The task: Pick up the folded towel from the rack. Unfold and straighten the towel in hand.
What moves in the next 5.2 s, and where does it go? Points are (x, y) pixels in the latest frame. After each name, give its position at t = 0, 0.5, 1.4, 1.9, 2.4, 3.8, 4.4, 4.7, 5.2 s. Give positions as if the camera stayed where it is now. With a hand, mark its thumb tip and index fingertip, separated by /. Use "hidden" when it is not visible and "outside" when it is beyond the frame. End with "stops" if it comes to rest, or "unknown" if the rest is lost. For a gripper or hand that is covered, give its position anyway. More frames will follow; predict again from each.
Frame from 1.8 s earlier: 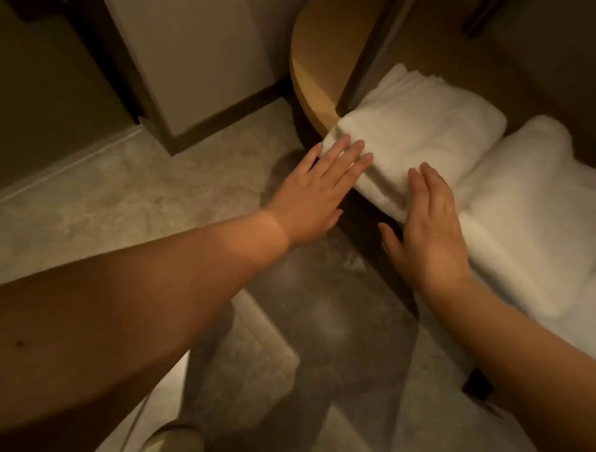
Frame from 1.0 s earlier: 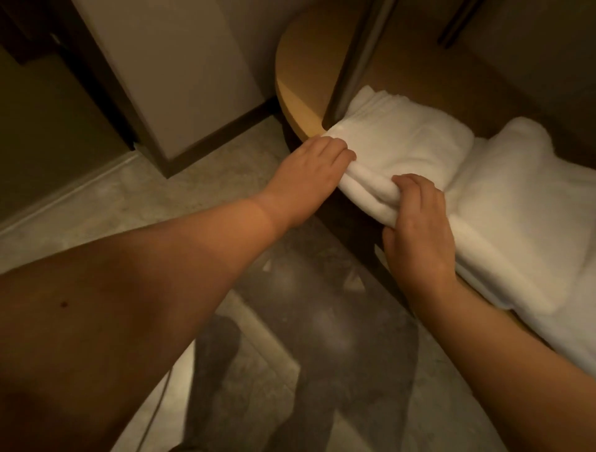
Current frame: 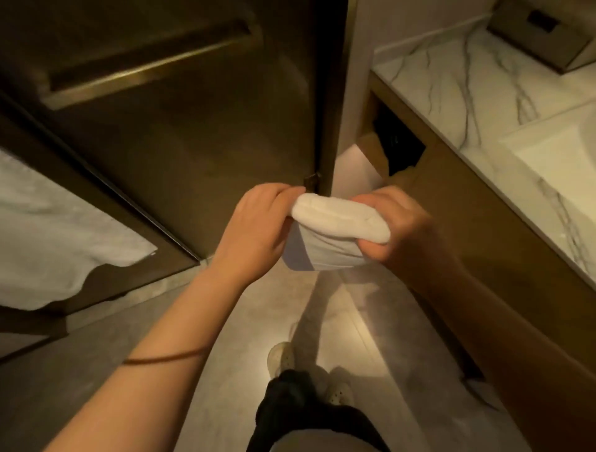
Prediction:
white towel: (331, 235) outside hidden hidden hidden hidden hidden hidden hidden
left hand: (296, 217)/(300, 190) (191, 386)/(196, 330) unknown
right hand: (353, 230)/(354, 203) outside/(275, 406) unknown

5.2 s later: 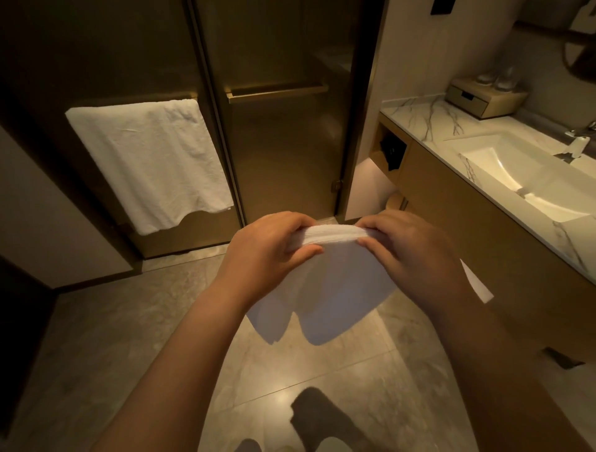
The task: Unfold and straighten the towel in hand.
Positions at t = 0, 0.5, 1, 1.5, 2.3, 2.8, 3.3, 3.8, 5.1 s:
white towel: (326, 284) (329, 295) (329, 300) (322, 299) (317, 298) (320, 298) (319, 300) (329, 298) (307, 323)
left hand: (322, 248)/(316, 227) (325, 253)/(322, 234) (324, 254)/(320, 232) (328, 247)/(324, 229) (302, 230)/(323, 227) (304, 236)/(323, 230) (310, 239)/(313, 234) (272, 218)/(281, 213) (304, 266)/(305, 252)
right hand: (356, 241)/(354, 224) (350, 256)/(348, 238) (339, 258)/(335, 236) (344, 245)/(350, 222) (324, 261)/(326, 238) (317, 267)/(323, 239) (328, 260)/(318, 242) (394, 249)/(391, 240) (319, 258)/(316, 256)

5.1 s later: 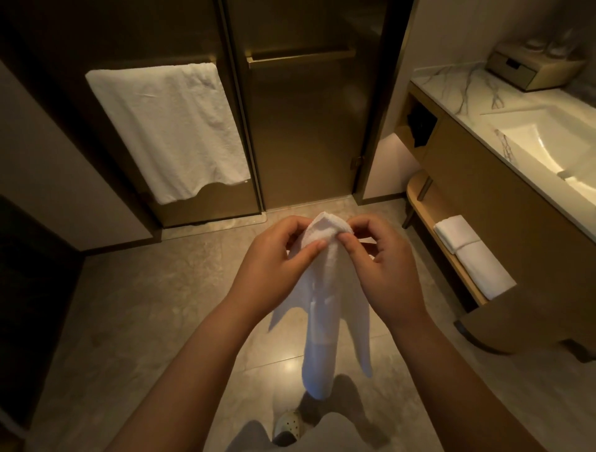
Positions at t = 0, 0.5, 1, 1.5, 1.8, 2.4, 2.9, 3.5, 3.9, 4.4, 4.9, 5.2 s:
white towel: (324, 296) (343, 287) (353, 295) (340, 312) (357, 301) (366, 313) (373, 305) (335, 313) (332, 301) (322, 304) (319, 309) (326, 312)
left hand: (324, 238)/(325, 224) (343, 235)/(346, 226) (334, 232)/(341, 228) (353, 240)/(356, 235) (330, 250)/(337, 244) (372, 250)/(372, 242) (320, 246)/(328, 240) (354, 253)/(353, 244) (306, 237)/(314, 227) (332, 245)/(337, 232) (325, 238)/(331, 232) (334, 234)/(335, 230)
right hand: (340, 231)/(337, 229) (372, 214)/(366, 208) (422, 213)/(429, 192) (372, 245)/(368, 235) (404, 222)/(396, 208) (379, 245)/(376, 230) (409, 219)/(403, 211) (359, 248)/(353, 240) (382, 225)/(375, 221) (336, 254)/(334, 233) (355, 230)/(346, 218) (344, 240)/(346, 237)

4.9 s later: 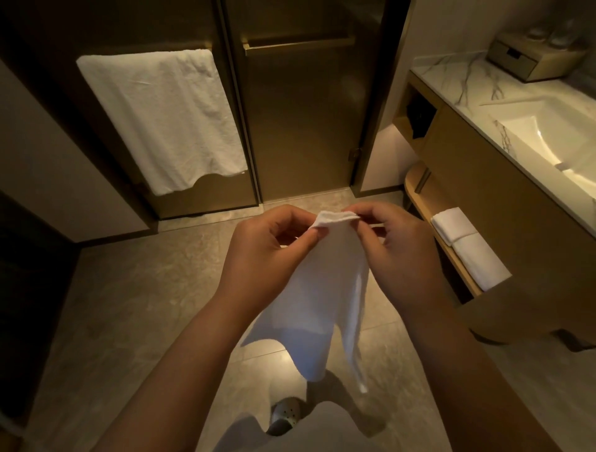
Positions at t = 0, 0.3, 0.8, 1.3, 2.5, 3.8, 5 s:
white towel: (317, 296) (324, 299) (328, 300) (321, 307) (324, 298) (310, 316) (364, 249)
left hand: (323, 225)/(329, 218) (332, 221)/(333, 217) (341, 232)/(347, 217) (331, 225)/(331, 228) (287, 236)/(287, 237) (215, 264)/(216, 265) (299, 211)/(300, 213)
right hand: (353, 218)/(344, 205) (342, 227)/(344, 224) (349, 223)/(350, 220) (332, 236)/(333, 230) (386, 244)/(386, 231) (421, 296)/(417, 288) (431, 233)/(427, 233)

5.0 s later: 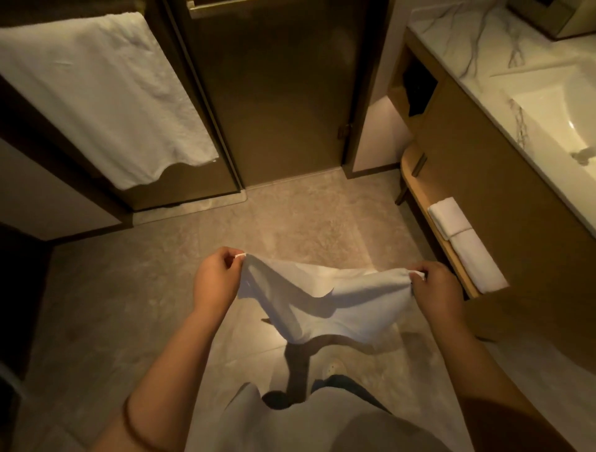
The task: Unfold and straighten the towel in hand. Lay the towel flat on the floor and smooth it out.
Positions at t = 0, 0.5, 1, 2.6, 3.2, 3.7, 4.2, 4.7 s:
white towel: (324, 298) (320, 245) (307, 188) (307, 146) (304, 201) (304, 204) stops
left hand: (240, 253)/(243, 253) (251, 218)/(253, 220) (248, 162)/(251, 164) (265, 147)/(268, 146) (280, 208)/(280, 208) (290, 228)/(289, 229) (297, 218)/(294, 213) (301, 221)/(295, 214)
right hand: (413, 272)/(408, 270) (396, 226)/(392, 227) (372, 170)/(366, 171) (342, 136)/(341, 135) (327, 206)/(326, 207) (324, 230)/(324, 229) (330, 210)/(331, 208) (329, 207)/(330, 206)

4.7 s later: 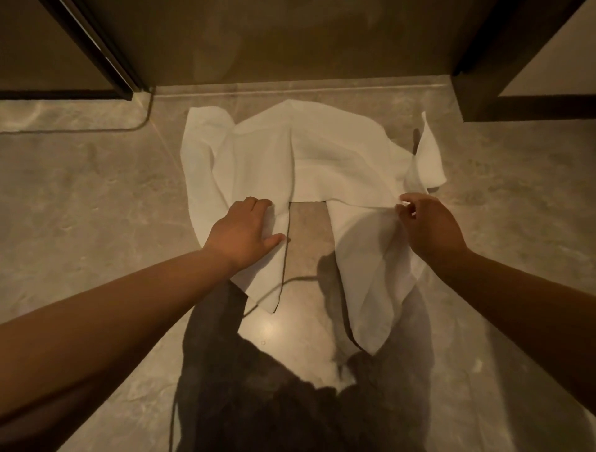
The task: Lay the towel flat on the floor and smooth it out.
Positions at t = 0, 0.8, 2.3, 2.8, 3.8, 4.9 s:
white towel: (309, 182) (301, 188) (290, 207) (290, 207) (292, 226) (287, 241)
left hand: (284, 233)/(269, 201) (224, 240)/(225, 236) (244, 278)/(251, 238) (245, 274)/(250, 247) (256, 293)/(262, 254) (244, 308)/(248, 249)
right hand: (398, 204)/(398, 199) (386, 208)/(385, 211) (336, 261)/(333, 253) (366, 260)/(352, 237) (371, 269)/(363, 241) (368, 296)/(359, 249)

